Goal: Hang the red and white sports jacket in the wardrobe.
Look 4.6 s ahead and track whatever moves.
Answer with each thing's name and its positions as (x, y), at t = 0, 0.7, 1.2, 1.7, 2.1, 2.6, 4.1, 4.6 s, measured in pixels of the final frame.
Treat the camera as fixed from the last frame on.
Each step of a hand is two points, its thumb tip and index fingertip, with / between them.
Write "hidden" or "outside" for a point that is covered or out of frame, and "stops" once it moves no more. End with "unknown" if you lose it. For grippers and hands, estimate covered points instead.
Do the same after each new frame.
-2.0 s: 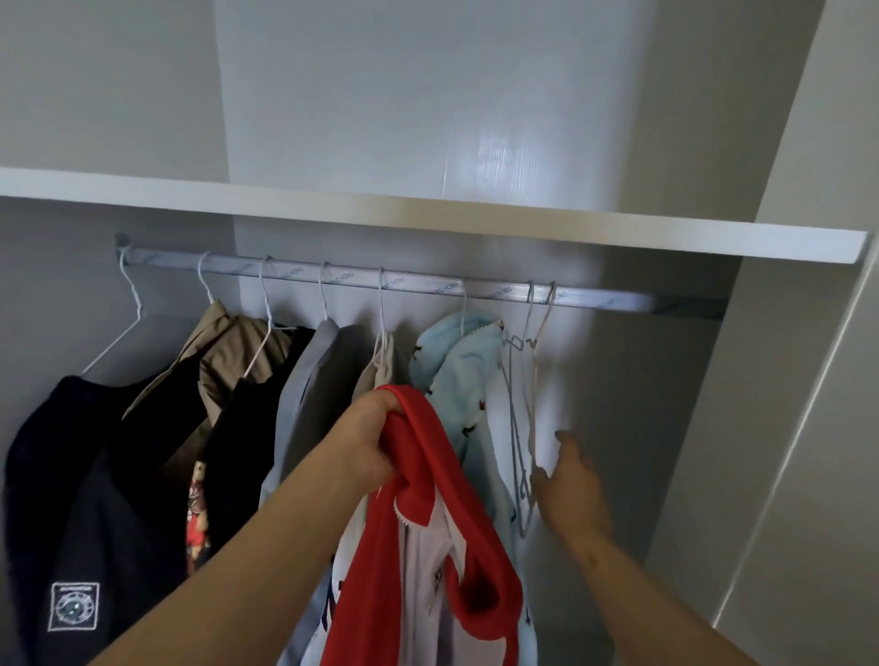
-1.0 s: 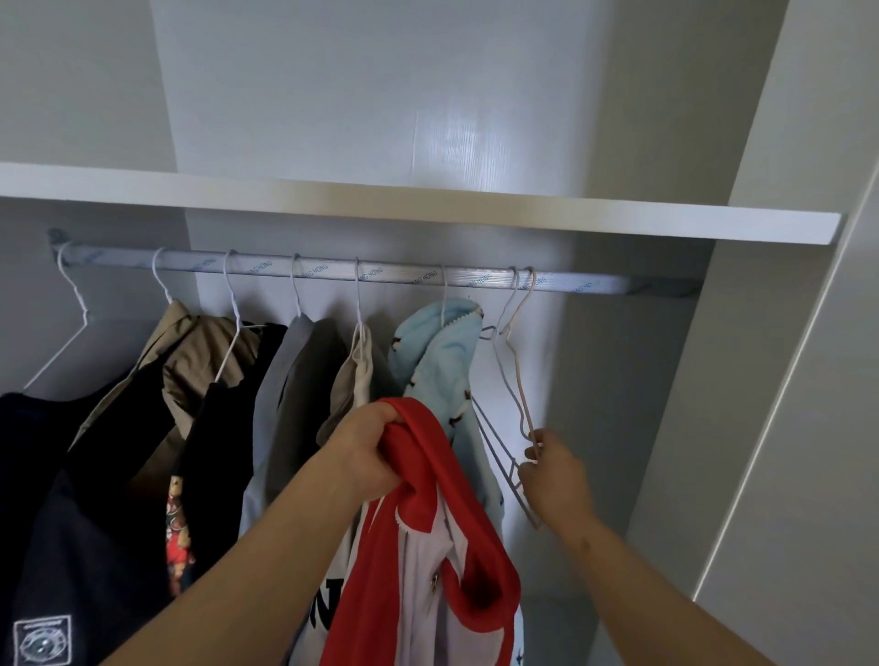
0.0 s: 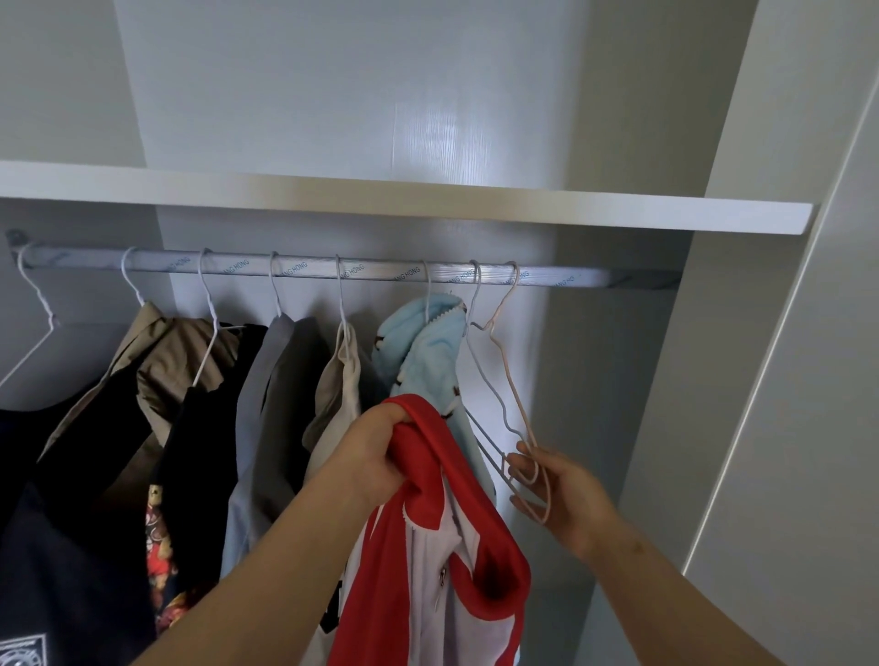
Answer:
red and white sports jacket: (433, 552) (498, 546) (476, 547) (436, 550) (436, 549) (400, 562) outside hidden
white wire hanger: (494, 401) (483, 369) (445, 360) (441, 358) (442, 355) (469, 385) outside outside
pale pink wire hanger: (516, 405) (565, 377) (556, 369) hidden hidden hidden hidden hidden
left hand: (426, 420)/(430, 418) (501, 431)/(510, 440) (464, 410)/(469, 435) (451, 416)/(455, 437) (443, 413)/(457, 428) (389, 427)/(400, 435) outside outside
right hand: (520, 451)/(510, 450) (517, 451)/(505, 458) (576, 450)/(570, 469) (593, 456)/(602, 428) (437, 373)/(426, 401) (460, 430)/(458, 414) outside outside

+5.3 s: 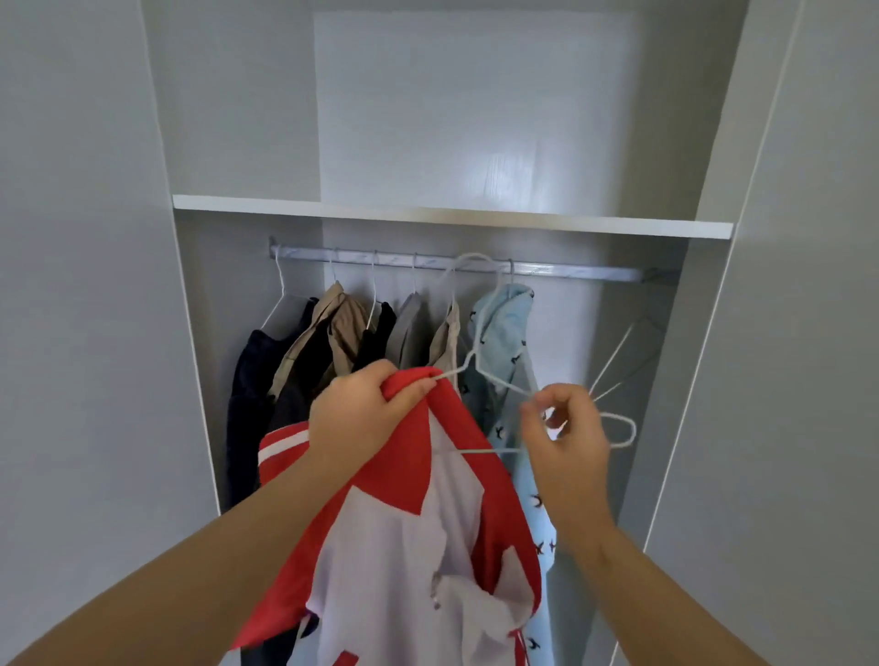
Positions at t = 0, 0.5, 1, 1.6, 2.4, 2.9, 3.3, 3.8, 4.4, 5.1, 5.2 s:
red and white sports jacket: (405, 536) (361, 536) (362, 538) (393, 549) (425, 553) (449, 565) (460, 573) (531, 611) (680, 647) (600, 493) (594, 465)
white wire hanger: (494, 405) (468, 362) (382, 403) (412, 395) (453, 396) (484, 407) (499, 403) (582, 455) (718, 481) (606, 356) (595, 333)
light blue fleece hoodie with bird print: (505, 378) (505, 378) (505, 378) (505, 378) (505, 378) (505, 378) (505, 378) (505, 378) (505, 378) (526, 389) (520, 378)
left hand: (430, 374)/(396, 393) (390, 338)/(361, 362) (301, 379)/(262, 421) (369, 403)/(319, 441) (400, 401)/(372, 415) (431, 428)/(429, 386) (463, 408)/(460, 407) (525, 456)/(524, 431) (583, 456)/(577, 462) (544, 357)/(555, 364) (549, 349)/(554, 353)
right hand: (521, 407)/(527, 405) (470, 537)/(462, 537) (506, 464)/(505, 463) (543, 411)/(546, 408) (493, 382)/(492, 432) (504, 378)/(503, 430) (567, 395)/(574, 446) (565, 454)/(595, 502) (694, 501)/(679, 525) (594, 383)/(588, 387) (582, 358)/(576, 361)

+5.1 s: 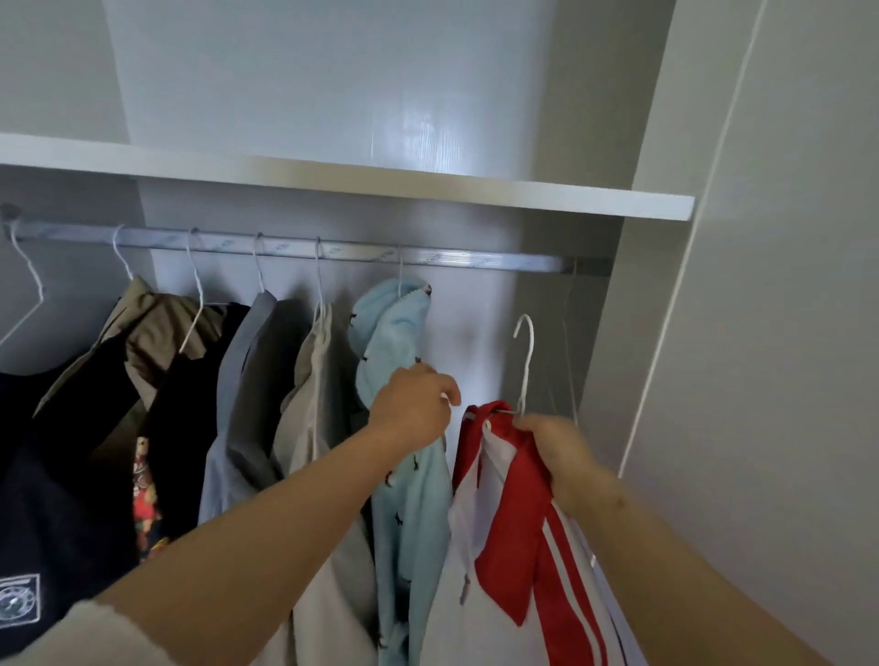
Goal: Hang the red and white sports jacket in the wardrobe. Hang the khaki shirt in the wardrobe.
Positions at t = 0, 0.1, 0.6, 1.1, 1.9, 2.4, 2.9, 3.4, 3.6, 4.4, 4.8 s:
red and white sports jacket: (519, 549) (512, 510) (487, 428) (468, 440) (451, 486) (460, 514) (460, 514) hidden hidden hidden hidden
white wire hanger: (523, 391) (508, 355) (473, 281) (440, 303) (443, 304) (443, 304) hidden hidden hidden hidden hidden
light blue fleece hoodie with bird print: (405, 460) (399, 430) (361, 356) (365, 364) (389, 436) (370, 525) outside hidden hidden hidden hidden
left hand: (439, 390)/(457, 396) (449, 373)/(457, 376) (392, 376)/(398, 362) (392, 377)/(400, 355) (405, 428)/(415, 400) (408, 585)/(417, 572) outside unknown
right hand: (508, 425)/(501, 429) (492, 386)/(484, 389) (469, 302)/(465, 306) (432, 325)/(452, 314) (465, 404)/(461, 417) (488, 614)/(478, 616) unknown

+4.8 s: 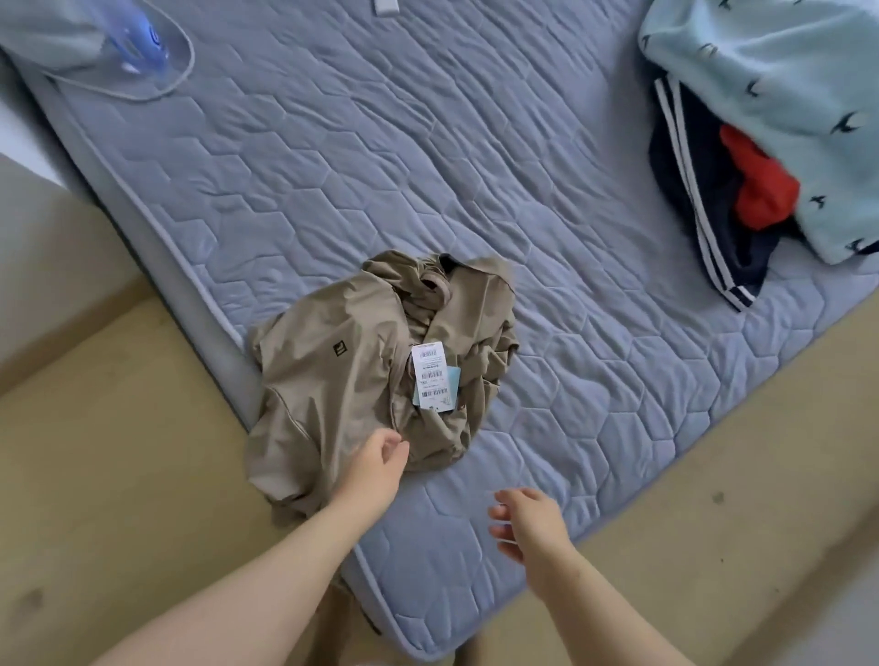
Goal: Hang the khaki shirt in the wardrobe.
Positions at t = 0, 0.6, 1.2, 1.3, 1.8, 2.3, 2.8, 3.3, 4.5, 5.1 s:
khaki shirt: (378, 371) (385, 372) (398, 400) (397, 399) (165, 300) hidden hidden hidden hidden hidden
left hand: (402, 441)/(405, 443) (448, 427)/(444, 417) (474, 464)/(484, 445) (432, 409)/(443, 403) unknown
right hand: (501, 504)/(497, 503) (509, 475)/(503, 476) (487, 442)/(464, 434) (480, 436)/(455, 409) unknown

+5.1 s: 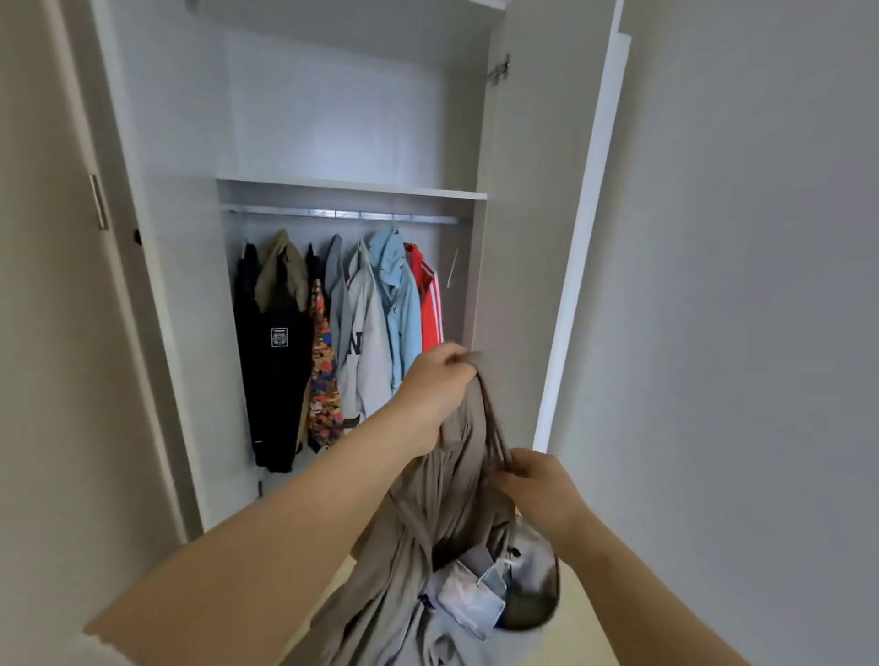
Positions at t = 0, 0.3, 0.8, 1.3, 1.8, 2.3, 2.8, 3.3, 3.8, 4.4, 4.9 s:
khaki shirt: (439, 542) (388, 440) (398, 348) (386, 308) (397, 289) (400, 282) (398, 288) (387, 316) (405, 337) (400, 327) (398, 327)
pale pink wire hanger: (452, 268) (452, 268) (452, 268) (452, 268) (452, 268) (452, 265) (442, 252) (443, 291) (438, 305) (410, 277) (422, 275)
left hand: (464, 363)/(483, 364) (358, 336)/(372, 330) (331, 275)/(348, 272) (353, 274)/(344, 280) (385, 243)/(391, 239) (384, 238)/(391, 237) (383, 244)/(387, 246) (381, 267)/(387, 271) (395, 294)/(405, 291) (368, 282)/(373, 279) (377, 281)/(380, 285)
right hand: (491, 471)/(487, 479) (467, 358)/(455, 362) (445, 304)/(437, 303) (412, 258)/(407, 256) (442, 255)/(437, 252) (450, 260)/(448, 260) (443, 254)/(440, 253) (440, 288)/(442, 284) (425, 311)/(434, 306) (408, 272)/(408, 281) (420, 281)/(416, 280)

